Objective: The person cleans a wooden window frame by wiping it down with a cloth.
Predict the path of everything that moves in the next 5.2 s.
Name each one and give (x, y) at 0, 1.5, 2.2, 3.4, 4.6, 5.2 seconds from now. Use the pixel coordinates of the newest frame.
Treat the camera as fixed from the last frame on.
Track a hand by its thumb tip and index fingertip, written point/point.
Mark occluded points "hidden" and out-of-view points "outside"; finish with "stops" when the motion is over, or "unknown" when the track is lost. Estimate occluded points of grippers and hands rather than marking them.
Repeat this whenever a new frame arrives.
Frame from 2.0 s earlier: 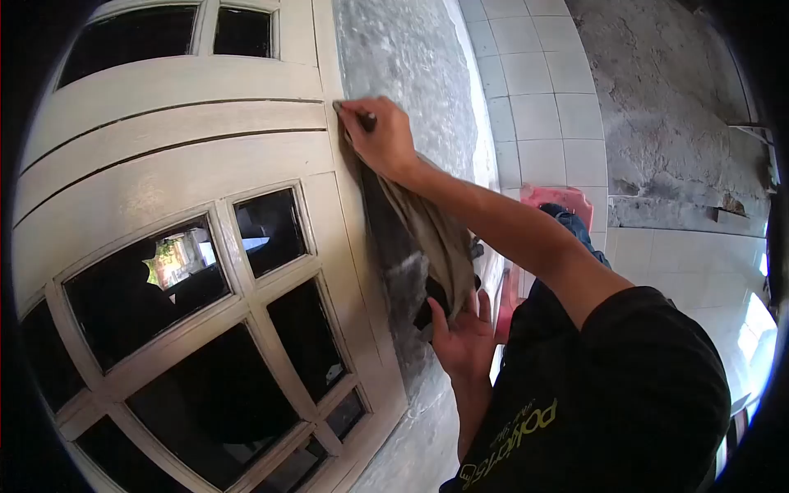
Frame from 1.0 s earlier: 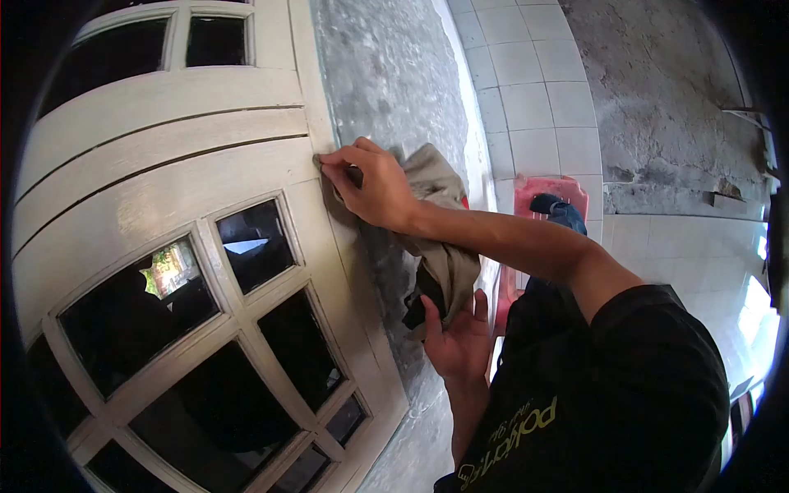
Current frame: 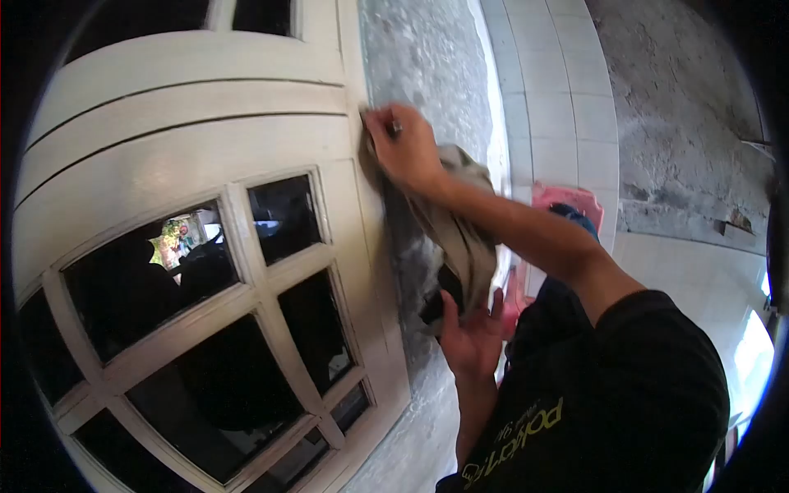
beige and black cloth: (459, 244) (450, 253) (444, 258) (438, 232) (430, 246) (436, 247)
left hand: (442, 297)/(459, 271) (436, 318)/(446, 286) (443, 311)/(459, 278) (440, 302)/(456, 268) (426, 316)/(439, 284) (424, 315)/(435, 279)
right hand: (370, 120)/(378, 122) (349, 104)/(352, 106) (269, 91)/(275, 91) (273, 76)/(283, 73) (290, 81)/(296, 74) (290, 95)/(277, 82)

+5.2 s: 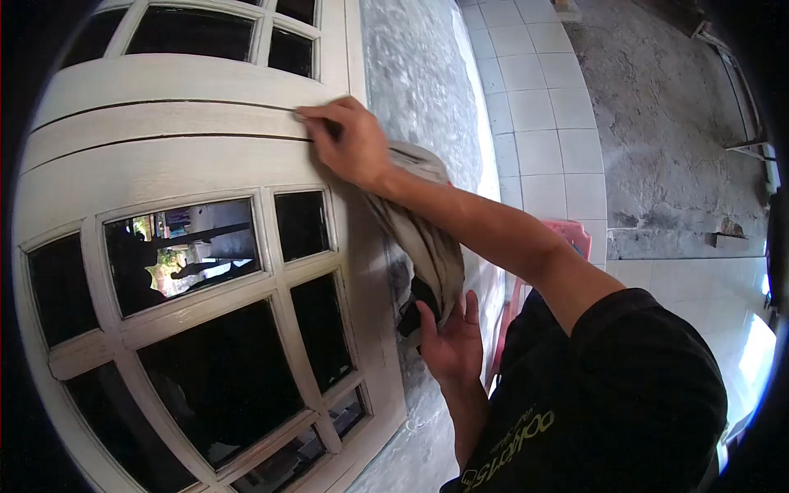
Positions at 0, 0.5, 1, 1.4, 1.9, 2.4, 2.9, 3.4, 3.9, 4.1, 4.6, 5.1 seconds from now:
beige and black cloth: (425, 246) (408, 252) (418, 250) (419, 242) (427, 223) (416, 208) (443, 217) (447, 224) (446, 243) (441, 222) (453, 219) (459, 229)
left hand: (417, 308)/(426, 279) (403, 315)/(411, 288) (416, 305)/(424, 281) (418, 301)/(426, 271) (424, 289)/(434, 258) (409, 277)/(419, 249) (429, 269)/(444, 242) (432, 274)/(446, 249) (437, 291)/(448, 271) (428, 281)/(439, 258) (437, 265)/(453, 241) (452, 279)/(468, 261)
right hand: (313, 124)/(304, 113) (306, 116)/(309, 106) (318, 115)/(320, 107) (284, 102)/(290, 99) (331, 93)/(332, 94) (337, 80)/(341, 80) (328, 109)/(328, 108) (355, 122)/(356, 116) (367, 133)/(367, 128) (365, 112)/(365, 109) (366, 128)/(361, 124) (368, 119)/(368, 117)

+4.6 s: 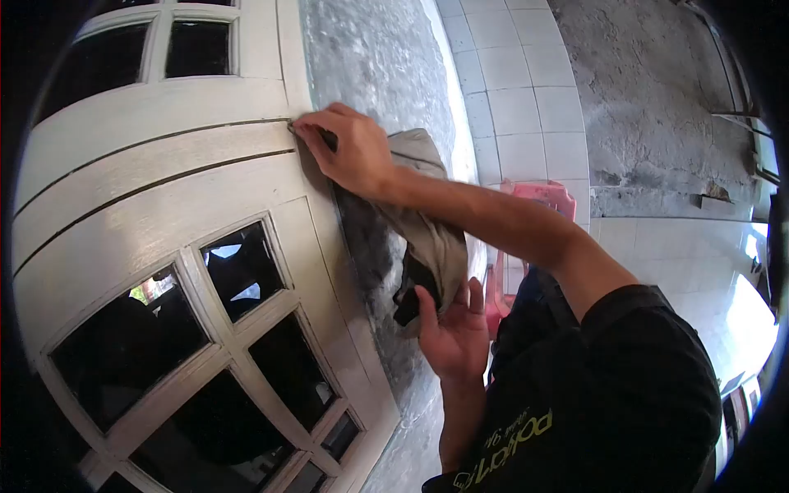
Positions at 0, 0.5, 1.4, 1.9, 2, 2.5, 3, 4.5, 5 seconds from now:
beige and black cloth: (429, 237) (436, 245) (435, 231) (438, 273) (434, 270) (448, 290) (450, 272) (443, 293) (436, 267)
left hand: (413, 295)/(430, 261) (432, 301)/(449, 274) (435, 320)/(450, 293) (434, 333)/(448, 308) (432, 335)/(445, 309) (438, 338)/(451, 313) (445, 337)/(458, 312) (440, 342)/(453, 319) (440, 345)/(452, 321)
right hand: (306, 125)/(301, 121) (308, 112)/(308, 111) (329, 226)/(330, 219) (323, 192)/(327, 187) (316, 174)/(321, 169) (336, 231)/(335, 225) (325, 188)/(329, 182) (332, 216)/(331, 213) (326, 269)/(319, 261)

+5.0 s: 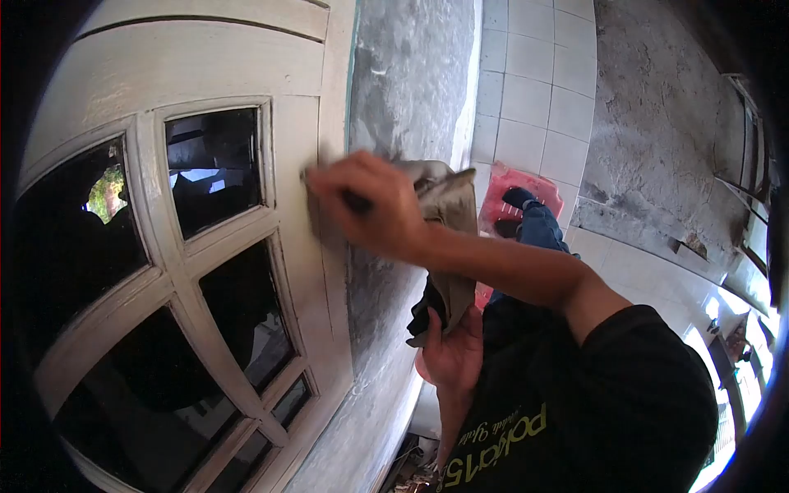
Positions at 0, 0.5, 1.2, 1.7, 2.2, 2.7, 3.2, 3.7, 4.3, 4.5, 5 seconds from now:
beige and black cloth: (450, 222) (447, 274) (449, 252) (444, 218) (450, 237) (452, 211) (464, 217) (462, 224) (452, 222) (444, 265) (436, 252)
left hand: (425, 312)/(443, 288) (424, 316)/(439, 290) (416, 317)/(434, 287) (414, 311)/(433, 281) (416, 308)/(434, 278) (417, 293)/(436, 263) (422, 287)/(443, 255) (426, 293)/(446, 265) (427, 306)/(446, 284) (421, 315)/(437, 296) (420, 325)/(435, 306)
right hand: (322, 191)/(316, 179) (330, 182)/(329, 174) (336, 115)/(341, 105) (349, 26)/(350, 22) (345, 100)/(339, 92) (351, 33)/(348, 28) (344, 57)/(341, 51) (354, 67)/(352, 60) (342, 207)/(336, 200) (342, 137)/(341, 128) (335, 235)/(333, 232)

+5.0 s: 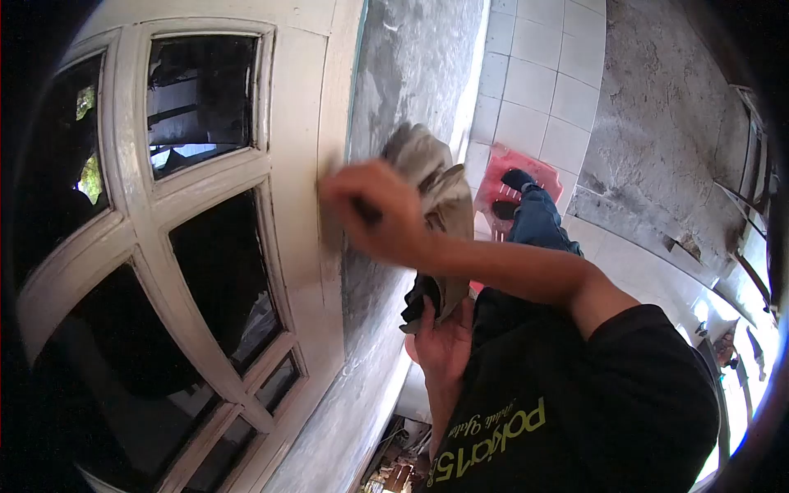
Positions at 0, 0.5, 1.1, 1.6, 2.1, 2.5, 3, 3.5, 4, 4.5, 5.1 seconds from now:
beige and black cloth: (444, 219) (434, 294) (421, 315) (418, 285) (414, 320) (406, 319) (423, 289) (433, 313) (429, 273) (441, 322) (426, 349)
left hand: (421, 302)/(437, 280) (417, 316)/(431, 295) (409, 339)/(419, 320) (416, 341)/(425, 323) (409, 349)/(417, 330) (405, 350)/(409, 329) (408, 349)/(416, 330) (417, 345)/(426, 326) (419, 343)/(426, 322) (420, 346)/(429, 329) (408, 399)/(405, 377)
right hand: (333, 192)/(331, 188) (335, 213)/(336, 207) (328, 230)/(328, 227) (338, 292)/(339, 297) (339, 257)/(334, 260) (329, 240)/(336, 240) (338, 297)/(339, 296) (342, 241)/(342, 242) (337, 278)/(337, 277) (360, 287)/(358, 280) (440, 253)/(432, 235)

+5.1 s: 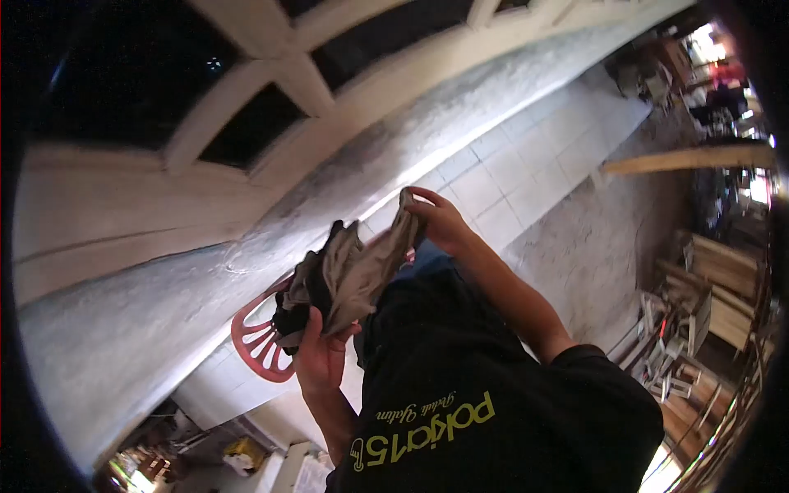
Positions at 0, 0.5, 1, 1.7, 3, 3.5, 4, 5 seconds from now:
beige and black cloth: (348, 274) (338, 299) (343, 305) (392, 227) (488, 180) (502, 154) (502, 141) (504, 164)
left hand: (310, 311)/(317, 285) (328, 337)/(326, 298) (313, 353)/(308, 311) (331, 307)/(348, 287) (435, 204)/(447, 197) (437, 184)/(450, 178) (436, 177)/(447, 169) (465, 167)/(470, 162)
right hand: (412, 201)/(406, 189) (372, 194)/(360, 207) (357, 208)/(334, 235) (447, 137)/(435, 131) (493, 66)/(501, 58) (528, 53)/(534, 47) (533, 50)/(538, 46) (510, 58)/(510, 55)

